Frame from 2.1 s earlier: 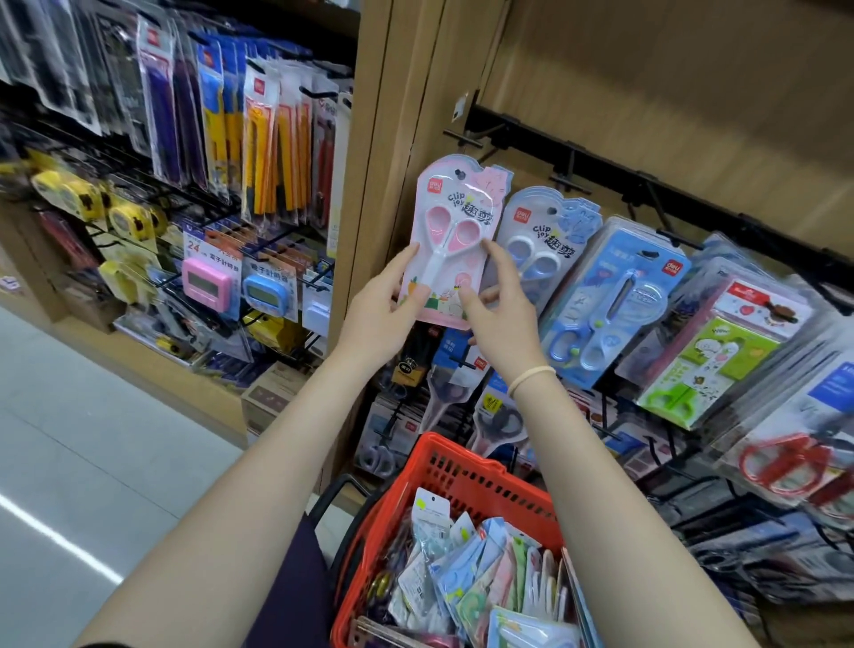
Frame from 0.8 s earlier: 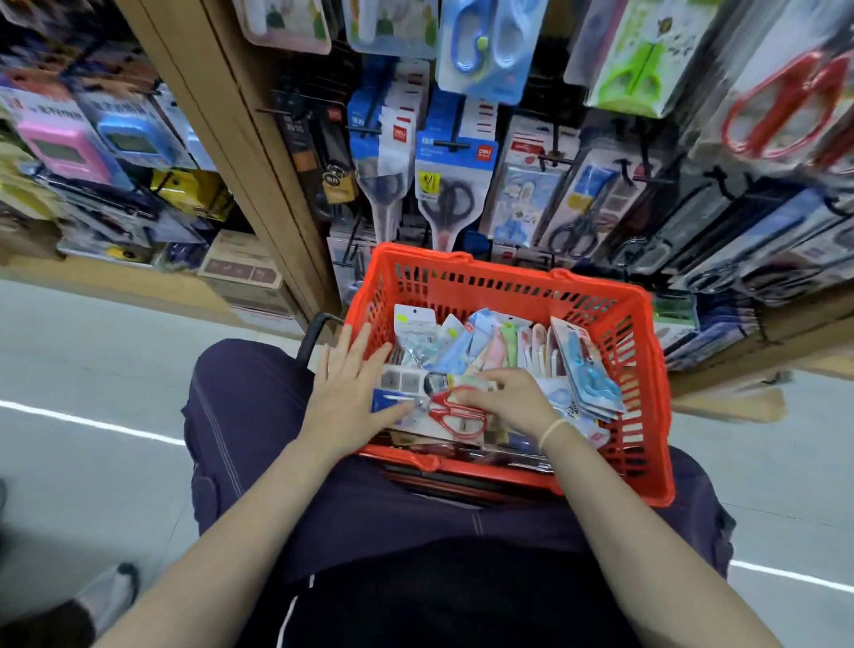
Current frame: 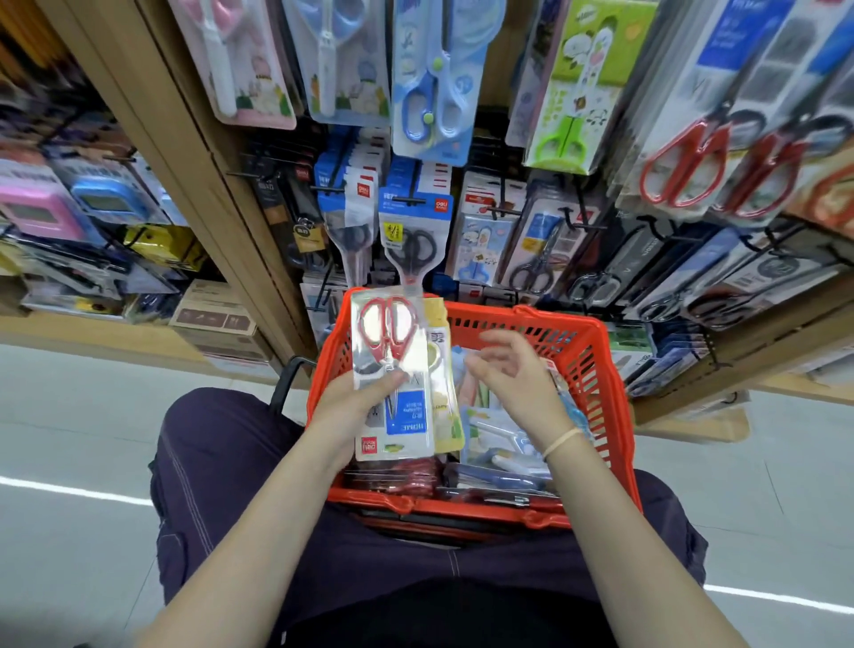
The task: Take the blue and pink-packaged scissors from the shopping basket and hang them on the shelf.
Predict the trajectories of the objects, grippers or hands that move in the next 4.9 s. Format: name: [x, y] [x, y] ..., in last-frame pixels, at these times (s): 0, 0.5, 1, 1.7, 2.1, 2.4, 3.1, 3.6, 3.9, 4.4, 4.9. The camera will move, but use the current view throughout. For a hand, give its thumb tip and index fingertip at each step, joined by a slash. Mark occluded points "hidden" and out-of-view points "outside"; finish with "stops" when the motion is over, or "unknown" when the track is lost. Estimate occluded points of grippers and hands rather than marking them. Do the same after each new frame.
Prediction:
red-handled scissors pack: [391, 374] [441, 339] [622, 277] [679, 232] [650, 241] [603, 316] [608, 321] [716, 220] [758, 122] [723, 114] [712, 117]
yellow Clip Joy scissors pack: [438, 377] [393, 363] [539, 256] [631, 238] [589, 274] [544, 261] [565, 282] [639, 208] [647, 161] [653, 154] [617, 141]
left hand: [404, 379]/[406, 373] [423, 344]/[419, 321] [546, 255]/[542, 242] [668, 211]/[640, 185] [603, 234]/[575, 225] [540, 248]/[545, 265] [595, 311]/[569, 280] [639, 209]/[627, 183] [627, 167]/[615, 138] [619, 156]/[622, 133] [593, 146]/[597, 124]
right hand: [464, 356]/[475, 340] [458, 353]/[454, 355] [600, 304]/[601, 290] [680, 259]/[671, 264] [696, 274]/[690, 258] [668, 286]/[649, 289] [612, 320]/[597, 304] [745, 225]/[744, 222] [812, 121]/[796, 131] [777, 104]/[755, 149] [602, 170]/[604, 175]

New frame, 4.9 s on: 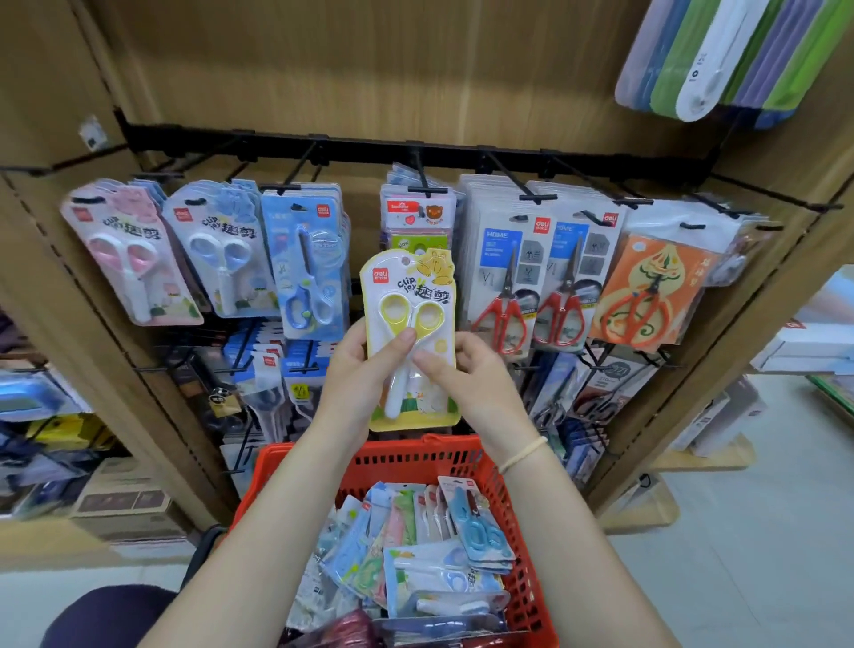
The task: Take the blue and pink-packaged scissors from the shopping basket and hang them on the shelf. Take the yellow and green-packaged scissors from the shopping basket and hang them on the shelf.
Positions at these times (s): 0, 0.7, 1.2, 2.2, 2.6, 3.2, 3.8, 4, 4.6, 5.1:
yellow Clip Joy scissors pack: [411, 338] [121, 297] [117, 271] [126, 256] stops
blue Clip Joy white scissors pack: [443, 577] [443, 577] [443, 577] [443, 577] [440, 585] [383, 503] [346, 524] [356, 551] [344, 439] [265, 361]
yellow Clip Joy scissors pack: hidden hidden hidden hidden hidden [345, 505] [286, 480] [315, 487] [305, 424] [160, 398]
left hand: [409, 333]/[409, 319] [112, 339]/[67, 309] [92, 306]/[49, 274] [290, 551]/[256, 530] [304, 550]/[261, 526] [344, 540]/[324, 509] [299, 498]/[301, 498] [323, 498]/[316, 507] [305, 479]/[311, 452] [151, 428]/[140, 412]
right hand: [416, 350]/[424, 349] [145, 317]/[143, 268] [133, 292]/[121, 233] [372, 547]/[392, 516] [393, 583]/[396, 545] [387, 455]/[381, 457] [371, 485]/[381, 454] [328, 545]/[329, 509] [320, 422]/[340, 397] [253, 386]/[246, 378]

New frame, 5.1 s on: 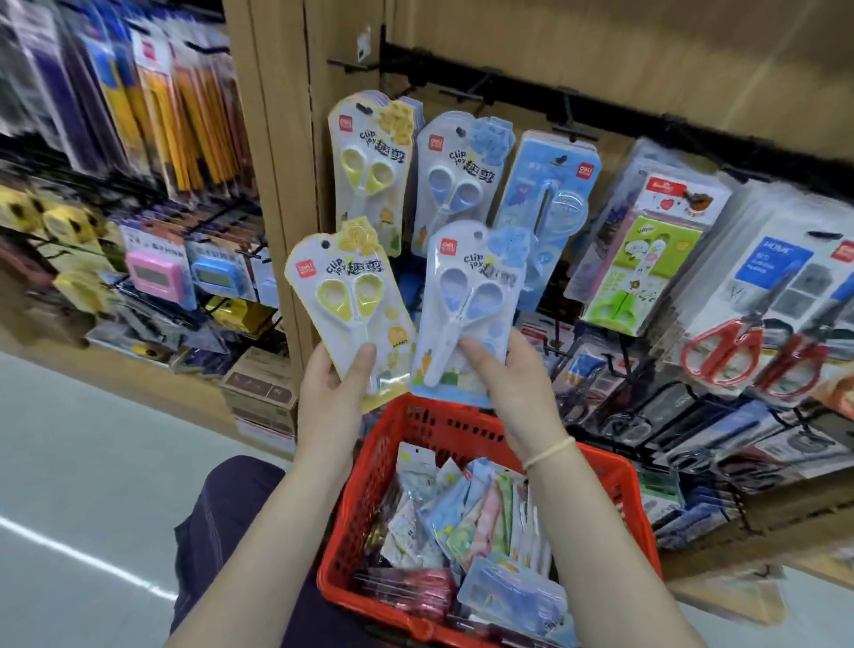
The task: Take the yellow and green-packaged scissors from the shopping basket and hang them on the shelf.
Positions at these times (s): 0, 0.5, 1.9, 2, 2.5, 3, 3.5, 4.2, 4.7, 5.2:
blue Clip Joy white scissors pack: [467, 311] [448, 206] hidden hidden hidden hidden hidden hidden hidden hidden
yellow Clip Joy scissors pack: [354, 314] [353, 299] [452, 207] [453, 206] [440, 256] stops
pale blue pack of lavender scissors: [515, 599] [515, 599] [515, 599] [515, 599] [515, 599] [518, 598] [499, 537] [510, 523] [519, 525] [495, 520]
teal scissors pack: [581, 526] [581, 526] [581, 526] [581, 526] [581, 526] [581, 526] [581, 526] [581, 526] [565, 535] [535, 526]
left hand: [368, 342]/[365, 324] [353, 327]/[350, 316] [429, 238]/[400, 190] [427, 242]/[412, 195] [433, 416]/[416, 375] [419, 539]/[383, 500] [428, 535]/[387, 489] [503, 514]/[493, 489] [505, 517]/[503, 503] [482, 518]/[481, 502]
right hand: [465, 334]/[463, 323] [454, 232]/[450, 228] [462, 256]/[485, 191] [460, 258]/[482, 192] [481, 424]/[482, 407] [501, 600]/[518, 556] [504, 526]/[506, 517] [545, 501]/[542, 510] [566, 550]/[563, 537] [523, 543]/[574, 530]

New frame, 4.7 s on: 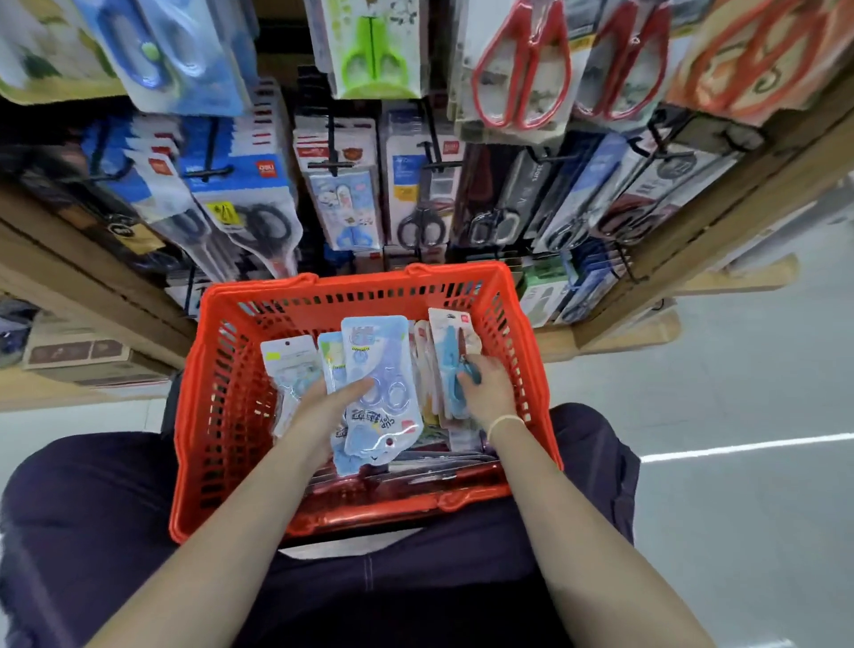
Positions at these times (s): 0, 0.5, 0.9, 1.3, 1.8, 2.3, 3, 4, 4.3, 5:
pale blue pack of lavender scissors: [379, 387] [363, 389] [351, 395] [342, 393] [280, 367] [179, 460] hidden hidden outside hidden
blue Clip Joy white scissors pack: [336, 394] [322, 390] [309, 396] [299, 393] [260, 344] hidden hidden hidden outside outside
teal scissors pack: [456, 363] [426, 366] [415, 373] [426, 365] [345, 305] [214, 295] outside outside outside hidden
teal scissors pack: hidden [451, 344] [436, 355] [444, 412] [329, 356] [189, 369] outside outside [60, 212] outside
bright blue scissors pack: hidden [465, 335] [457, 345] [463, 346] [395, 336] [279, 281] [19, 158] [48, 145] [125, 360] outside
left hand: [375, 381]/[370, 367] [357, 389]/[357, 372] [347, 394]/[346, 376] [339, 390]/[336, 372] [311, 338]/[306, 307] [240, 360]/[252, 320] [39, 244]/outside [85, 245]/[47, 196] [75, 236]/[69, 190] [39, 213]/outside
right hand: [462, 376]/[459, 364] [418, 388]/[472, 352] [416, 389]/[469, 349] [431, 379]/[463, 363] [363, 322]/[383, 307] [255, 314]/[277, 293] [145, 41]/outside [79, 245]/[152, 244] [136, 245]/[156, 234] [134, 13]/[129, 9]

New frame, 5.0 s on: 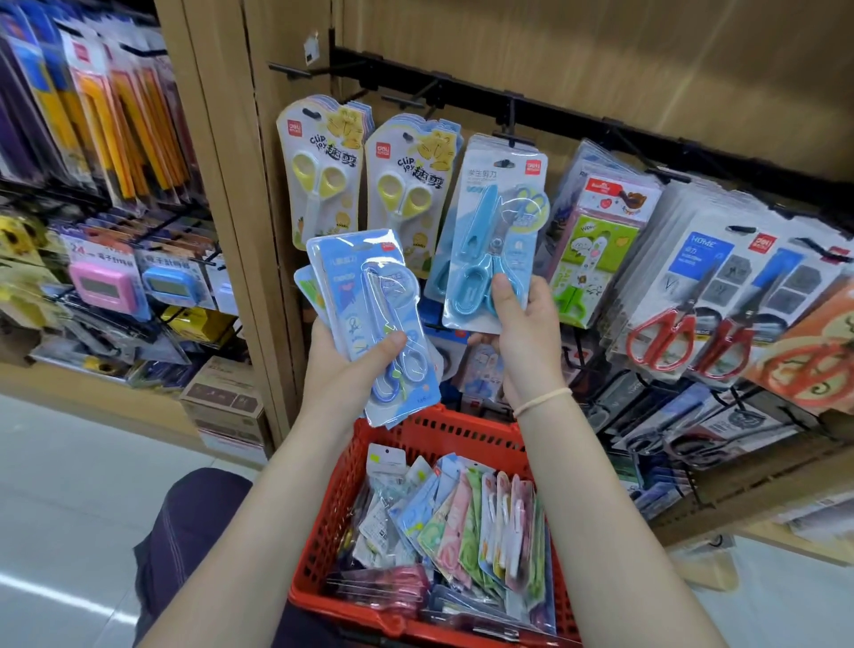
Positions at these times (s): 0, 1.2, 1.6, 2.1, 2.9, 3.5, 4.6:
pale blue pack of lavender scissors: hidden [382, 326] [358, 307] [361, 314] [420, 312] [447, 373] [388, 300]
blue Clip Joy white scissors pack: [312, 291] [355, 309] [367, 410] [364, 412] [372, 335] [385, 354] [320, 314]
teal scissors pack: [491, 238] [493, 219] [493, 219] hidden hidden hidden hidden
bright blue scissors pack: [376, 325] [436, 325] [474, 278] [486, 236] [488, 214] stops
left hand: [404, 337]/[363, 303] [423, 335]/[396, 316] [384, 336]/[358, 308] [381, 333]/[350, 303] [423, 343]/[399, 305] [403, 378]/[393, 345] [369, 314]/[348, 291]
right hand: [499, 275]/[497, 273] [461, 355]/[457, 367] [486, 324]/[488, 330] [487, 278]/[485, 294] [468, 291]/[467, 314] [471, 346]/[529, 332] [392, 341]/[392, 336]

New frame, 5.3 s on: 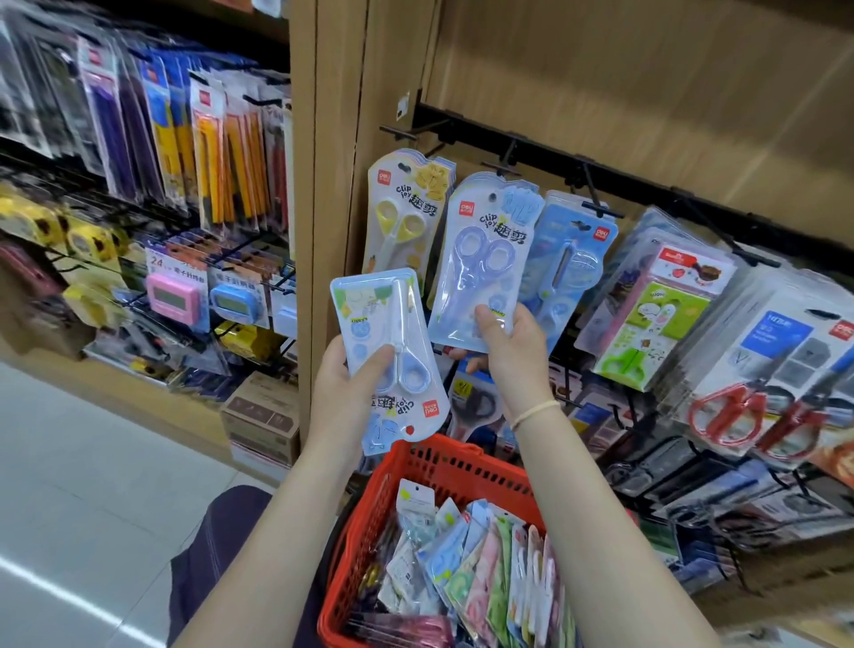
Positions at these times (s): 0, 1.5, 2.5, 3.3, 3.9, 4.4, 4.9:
pale blue pack of lavender scissors: [483, 262] [488, 244] [488, 244] [488, 244] [488, 244] [488, 244] hidden
blue Clip Joy white scissors pack: [391, 358] [421, 318] [408, 236] [410, 225] [388, 264] hidden hidden
left hand: [385, 348]/[383, 332] [425, 308]/[418, 305] [377, 260]/[368, 234] [385, 269]/[371, 231] [422, 542]/[385, 495] [417, 548]/[383, 490] [430, 542]/[391, 488]
right hand: [482, 306]/[479, 304] [440, 352]/[443, 344] [402, 265]/[404, 271] [414, 278]/[434, 228] [472, 553]/[489, 526] [491, 584]/[506, 547] [496, 580]/[537, 562]

